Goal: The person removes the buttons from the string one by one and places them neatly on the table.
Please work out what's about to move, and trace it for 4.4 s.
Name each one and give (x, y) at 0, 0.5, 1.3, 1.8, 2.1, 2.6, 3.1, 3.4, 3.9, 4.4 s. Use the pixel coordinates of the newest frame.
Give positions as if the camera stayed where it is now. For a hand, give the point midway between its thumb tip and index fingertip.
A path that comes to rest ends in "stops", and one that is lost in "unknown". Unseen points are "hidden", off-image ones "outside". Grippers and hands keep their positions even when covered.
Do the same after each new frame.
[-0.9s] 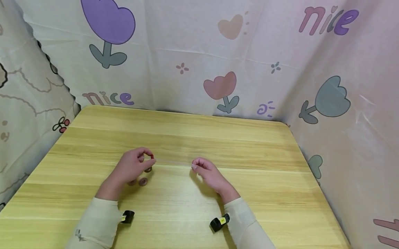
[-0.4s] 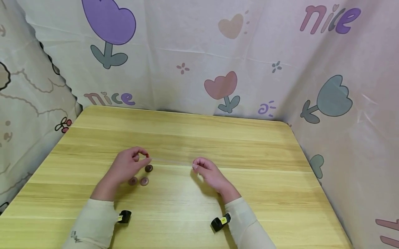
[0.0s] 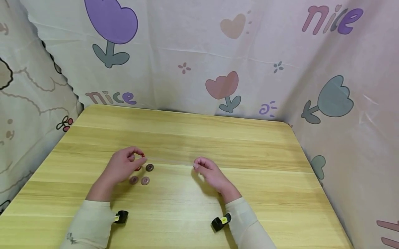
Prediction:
red button: (143, 155) (137, 154) (129, 155) (120, 156) (118, 157) (117, 161) (121, 168) (127, 175) (133, 181) (142, 187)
left hand: (140, 159) (135, 158) (126, 158) (116, 158) (113, 158) (112, 163) (116, 171) (124, 177) (130, 185) (138, 192)

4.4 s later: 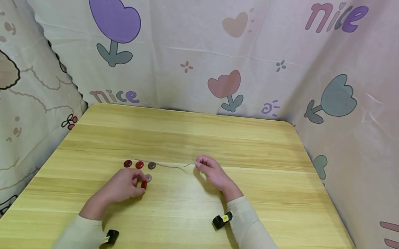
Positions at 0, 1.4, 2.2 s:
thin string: (169, 166) (170, 167) (183, 168)
right hand: (192, 167) (195, 167) (211, 168)

